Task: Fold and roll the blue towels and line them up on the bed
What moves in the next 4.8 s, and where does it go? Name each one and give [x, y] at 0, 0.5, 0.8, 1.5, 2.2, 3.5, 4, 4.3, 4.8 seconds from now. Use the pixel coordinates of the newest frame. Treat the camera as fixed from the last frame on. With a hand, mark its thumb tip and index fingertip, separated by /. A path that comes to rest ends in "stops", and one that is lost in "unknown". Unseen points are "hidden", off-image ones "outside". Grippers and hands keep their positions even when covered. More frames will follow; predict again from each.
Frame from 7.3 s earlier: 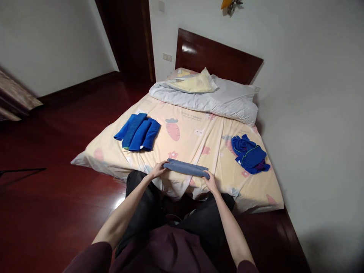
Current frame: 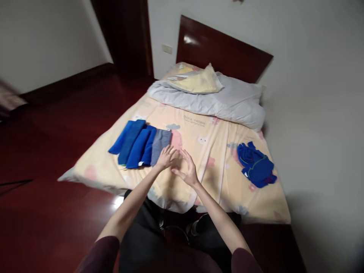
grey-blue towel: [161, 145] [169, 140] [168, 140] [162, 151] stops
blue towel with green trim: [261, 170] [261, 170] [260, 170] [261, 169] [250, 217] [295, 265] [248, 226] [228, 204] [237, 246]
left hand: [174, 160]/[176, 152] [163, 153]/[166, 147] [161, 150]/[161, 144] [180, 170]/[183, 164] [252, 240]/[251, 220] [288, 246]/[289, 210] [285, 217]/[267, 213] [246, 182]/[229, 186] [251, 236]/[257, 218]
right hand: [172, 171]/[182, 149] [244, 175]/[246, 173] [246, 173]/[249, 169] [267, 172]/[268, 174] [249, 228]/[247, 226] [345, 259]/[333, 269] [244, 237]/[261, 203] [239, 207]/[235, 205] [237, 209]/[236, 220]

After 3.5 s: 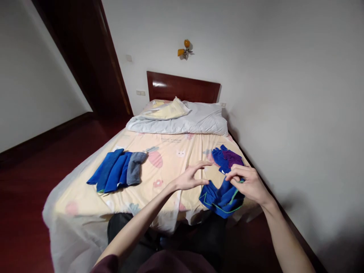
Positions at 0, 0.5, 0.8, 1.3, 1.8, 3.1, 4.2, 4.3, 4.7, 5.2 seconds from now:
blue towel with green trim: [222, 197] [200, 191] [187, 183] [187, 200] [169, 189] [171, 184] [181, 186] [181, 176] [183, 145] [182, 171]
left hand: [211, 184]/[214, 166] [208, 169]/[205, 174] [184, 157]/[180, 166] [189, 185]/[193, 176] [147, 167]/[157, 168] [108, 160]/[111, 163] [133, 162]/[131, 164] [135, 155]/[135, 156] [131, 139]/[136, 137] [141, 186]/[146, 185]
right hand: [230, 175]/[226, 182] [199, 200]/[208, 174] [199, 184]/[198, 186] [183, 176]/[189, 188] [192, 184]/[185, 183] [230, 169]/[228, 169] [227, 161]/[229, 161] [225, 155]/[227, 155] [234, 146]/[231, 144] [219, 186]/[217, 186]

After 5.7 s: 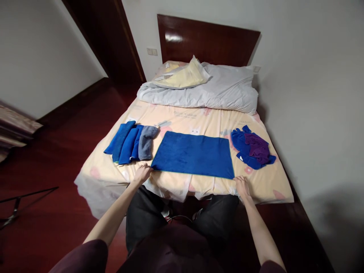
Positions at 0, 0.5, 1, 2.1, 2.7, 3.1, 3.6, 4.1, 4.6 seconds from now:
left hand: [150, 171]/[153, 172] [152, 172]/[153, 172] [187, 163]/[189, 155] [164, 161]/[162, 153] [181, 147]/[179, 140] [170, 141]/[167, 136] [170, 141]/[167, 135] unknown
right hand: [238, 182]/[232, 180] [238, 183]/[234, 183] [189, 164]/[188, 155] [224, 165]/[228, 159] [223, 165]/[227, 159] [223, 165]/[228, 159] [197, 149]/[198, 143] [221, 146]/[226, 142] [224, 156]/[227, 151]

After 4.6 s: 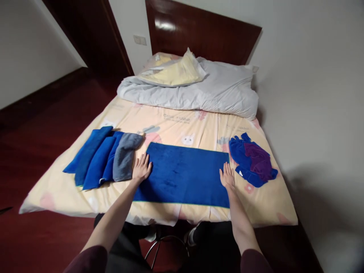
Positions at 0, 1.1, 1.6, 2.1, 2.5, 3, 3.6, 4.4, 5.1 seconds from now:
blue towel with green trim: [184, 174] [184, 174] [184, 174] [184, 174] [184, 174] [184, 176] [184, 175] [188, 173] [188, 185]
left hand: [151, 163]/[149, 155] [131, 211]/[131, 196] [129, 210]/[130, 197] [126, 207]/[131, 200] [166, 179]/[168, 178] unknown
right hand: [221, 170]/[225, 164] [228, 199]/[232, 190] [225, 209]/[227, 200] [184, 203]/[184, 204] [184, 202]/[184, 201] [184, 204]/[181, 201] [186, 204]/[181, 199] [185, 208]/[180, 203] [217, 220]/[213, 218]

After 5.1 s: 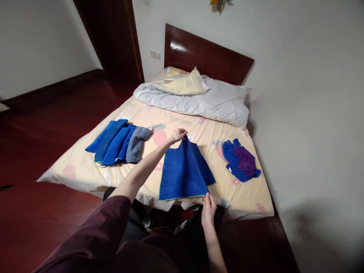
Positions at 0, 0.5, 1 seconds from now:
blue towel with green trim: [187, 171] [197, 165] [190, 160]
left hand: [187, 133]/[188, 134] [173, 133]/[172, 130] [156, 130]/[155, 125]
right hand: [208, 194]/[204, 196] [228, 173]/[228, 172] [232, 164]/[234, 159]

